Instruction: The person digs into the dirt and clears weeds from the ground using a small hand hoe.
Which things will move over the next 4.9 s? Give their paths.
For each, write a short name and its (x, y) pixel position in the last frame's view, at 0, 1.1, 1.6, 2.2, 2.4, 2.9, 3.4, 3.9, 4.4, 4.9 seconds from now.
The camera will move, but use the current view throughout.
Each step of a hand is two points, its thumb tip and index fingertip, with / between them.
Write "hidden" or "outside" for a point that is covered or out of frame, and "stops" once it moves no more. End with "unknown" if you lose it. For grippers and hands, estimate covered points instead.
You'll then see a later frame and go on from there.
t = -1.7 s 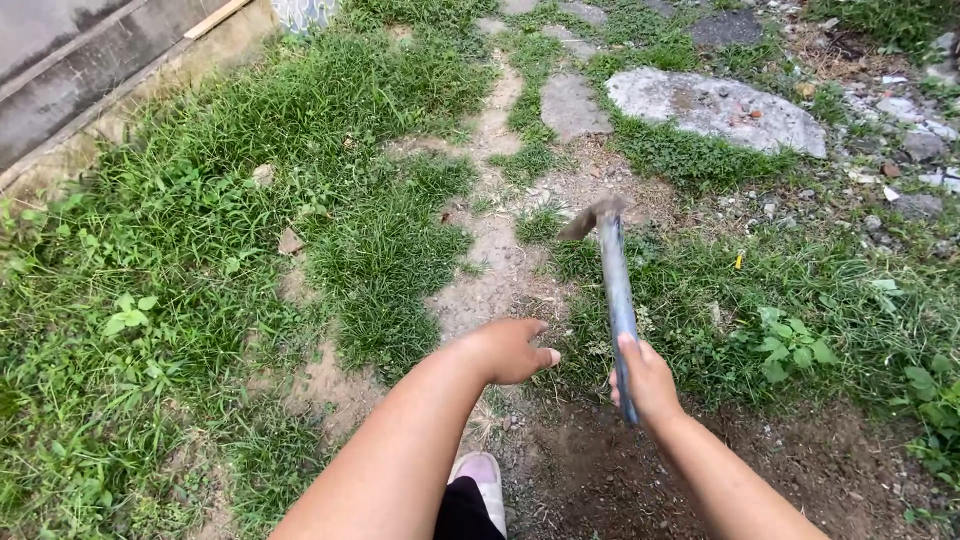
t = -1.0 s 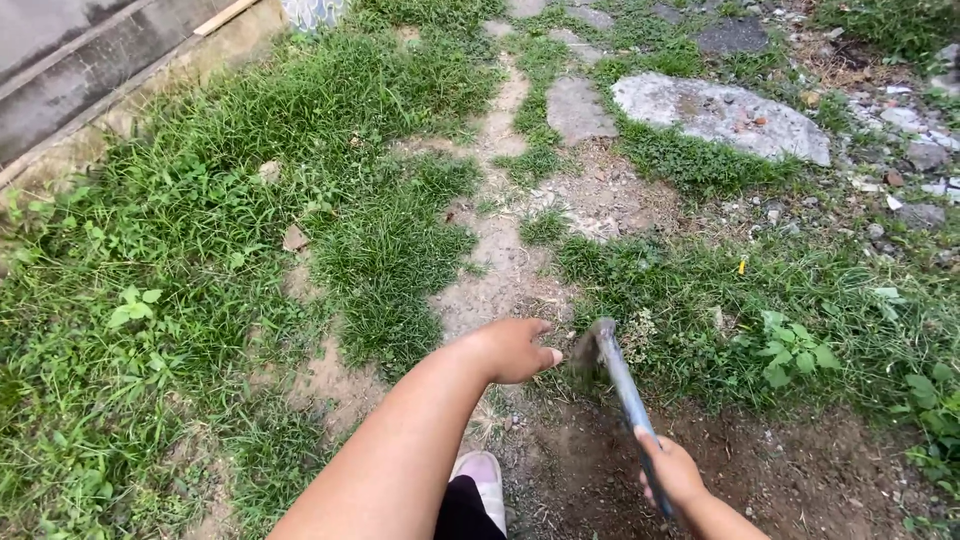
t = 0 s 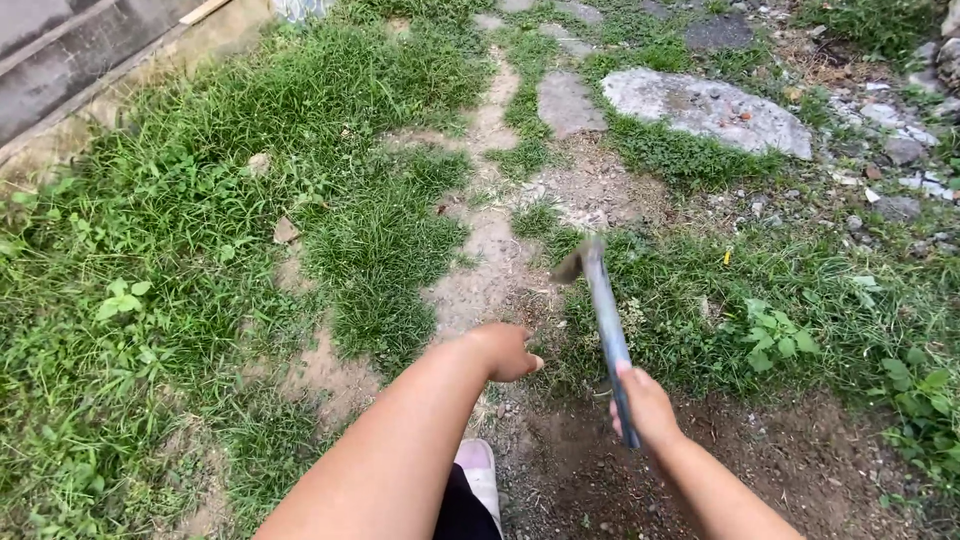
small hand hoe with blue-gray handle: (609, 330) (586, 362) (608, 379) (618, 407) (636, 399) (609, 391) (602, 333) (633, 410) (615, 332) (629, 387)
left hand: (540, 366)/(525, 333) (527, 374)/(515, 342) (523, 370)/(514, 340) (519, 371)/(508, 333) (516, 369)/(510, 334) (517, 366)/(509, 333) (521, 363)/(511, 332) stops
right hand: (622, 367)/(610, 381) (591, 386)/(598, 400) (620, 405)/(618, 424) (632, 449)/(645, 462) (645, 428)/(646, 446) (616, 413)/(629, 427) (614, 367)/(617, 384) (647, 443)/(661, 448) (628, 383)/(628, 394) (643, 419)/(652, 437)

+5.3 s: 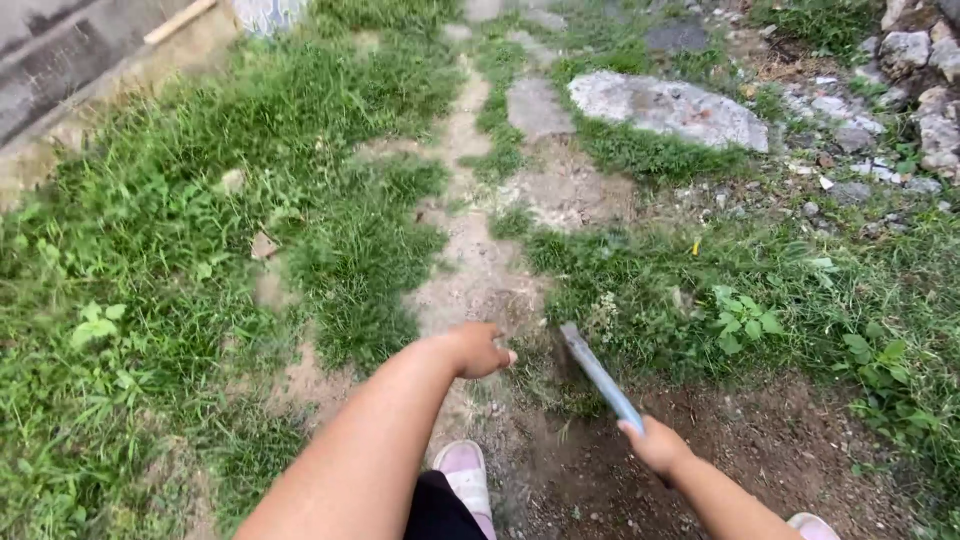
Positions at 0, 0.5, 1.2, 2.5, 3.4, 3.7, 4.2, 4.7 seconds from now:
small hand hoe with blue-gray handle: (607, 388) (615, 329) (571, 337) (581, 397) (597, 405) (578, 338) (575, 413) (570, 360)
right hand: (615, 415)/(629, 422) (631, 374)/(630, 386) (590, 371)/(591, 383) (598, 433)/(611, 435) (616, 432)/(631, 442) (594, 377)/(600, 390) (585, 451)/(599, 459) (580, 395)/(583, 406)

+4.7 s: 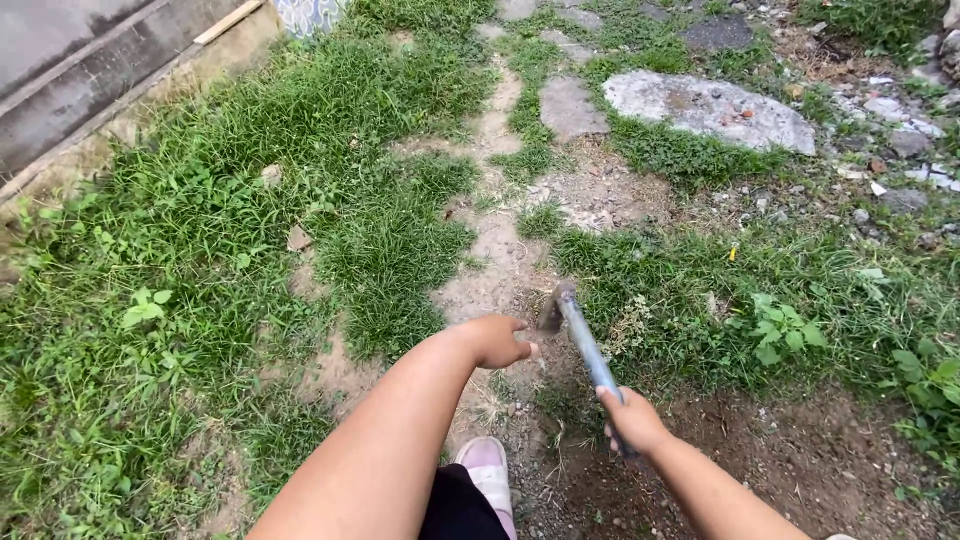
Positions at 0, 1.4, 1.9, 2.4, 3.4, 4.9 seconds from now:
small hand hoe with blue-gray handle: (593, 360) (605, 406) (818, 447) (765, 452) (833, 423) (734, 308)
left hand: (536, 355)/(524, 324) (543, 343)/(532, 317) (549, 343)/(536, 320) (568, 336)/(558, 312) (611, 322)/(592, 292) (694, 327)/(674, 284)
right hand: (602, 396)/(605, 408) (645, 435)/(639, 407) (882, 489)/(878, 464) (828, 493)/(829, 468) (859, 464)/(876, 480) (741, 359)/(723, 369)

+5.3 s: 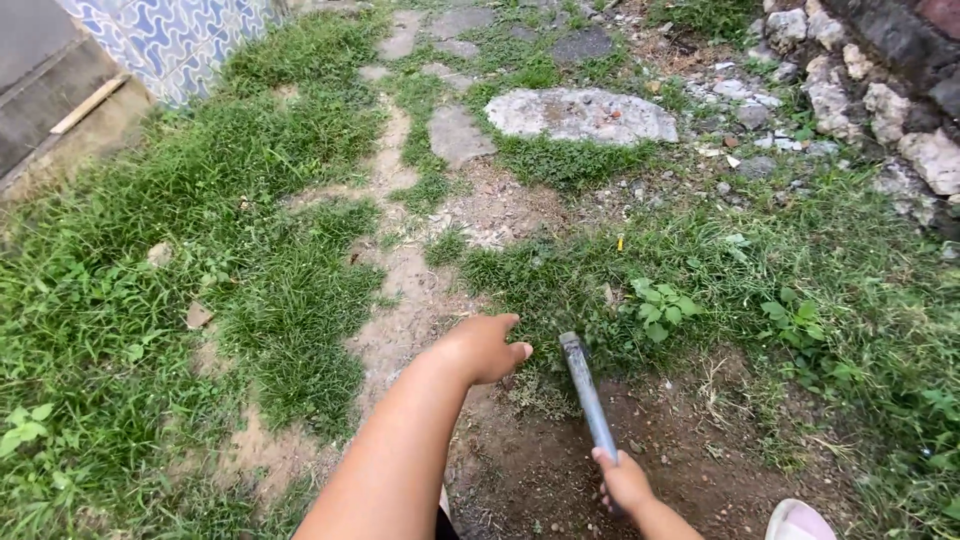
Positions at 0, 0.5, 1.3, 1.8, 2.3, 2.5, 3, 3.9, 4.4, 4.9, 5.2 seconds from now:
small hand hoe with blue-gray handle: (593, 411) (616, 378) (610, 380) (602, 431) (612, 324) (609, 416) (629, 365) (614, 337) (633, 441) (629, 345) (599, 452)
left hand: (530, 352)/(516, 315) (519, 370)/(505, 326) (501, 425)/(484, 407) (484, 423)/(470, 393) (501, 410)/(487, 375) (505, 413)/(492, 383) (505, 404)/(492, 366) (504, 404)/(490, 365) (500, 404)/(488, 371) (504, 398)/(492, 361) (502, 399)/(491, 361)
right hand: (595, 445)/(601, 460) (631, 414)/(621, 433) (624, 409)/(618, 432) (617, 453)/(618, 476) (628, 377)/(617, 394) (620, 431)/(616, 457) (645, 411)/(631, 432) (629, 382)/(614, 404) (647, 468)/(641, 504) (635, 405)/(619, 422) (616, 487)/(614, 507)

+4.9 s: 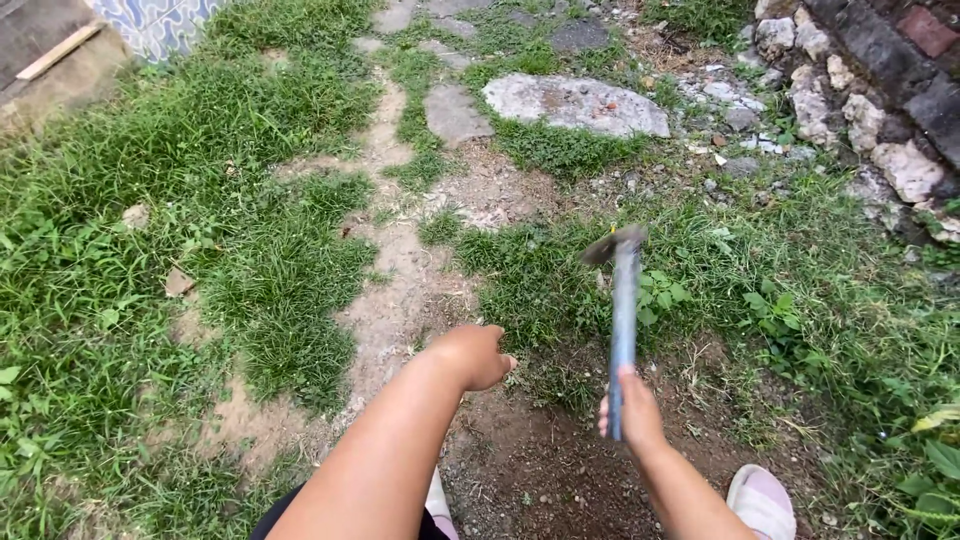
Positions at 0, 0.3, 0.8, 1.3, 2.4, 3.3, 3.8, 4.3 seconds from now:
small hand hoe with blue-gray handle: (622, 322) (586, 425) (602, 314) (581, 385) (599, 365) (597, 326) (610, 412) (614, 328)
right hand: (626, 378)/(610, 395) (602, 457)/(599, 476) (612, 367)/(597, 383) (595, 410)/(596, 431) (617, 397)/(614, 418) (620, 372)/(614, 390) (624, 441)/(625, 466) (620, 380)/(610, 404)

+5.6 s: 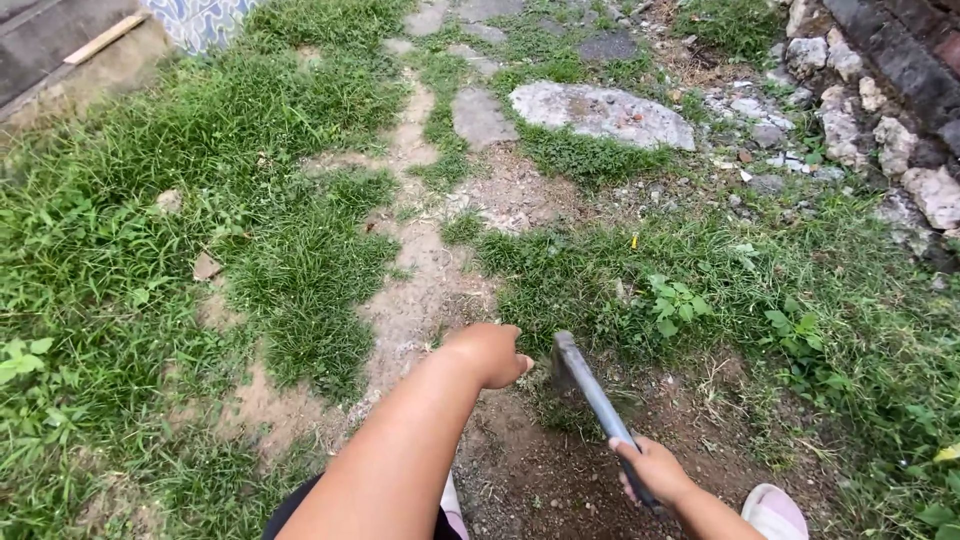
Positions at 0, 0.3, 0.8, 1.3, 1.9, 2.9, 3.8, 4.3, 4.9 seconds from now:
small hand hoe with blue-gray handle: (600, 408) (542, 413) (670, 432) (557, 402) (566, 400) (531, 349) (533, 408) (516, 364) (523, 368)
left hand: (527, 365)/(512, 334) (524, 363)/(511, 327) (524, 361)/(511, 326) (540, 365)/(525, 341) (516, 363)/(501, 331) (503, 361)/(489, 326) (504, 367)/(491, 345) (502, 361)/(494, 336) (503, 361)/(492, 333)
right hand: (613, 443)/(620, 455) (572, 447)/(571, 415) (712, 475)/(720, 457) (580, 435)/(595, 423) (591, 424)/(587, 424) (552, 392)/(545, 408) (549, 426)/(565, 435) (544, 407)/(552, 424) (549, 401)/(555, 421)

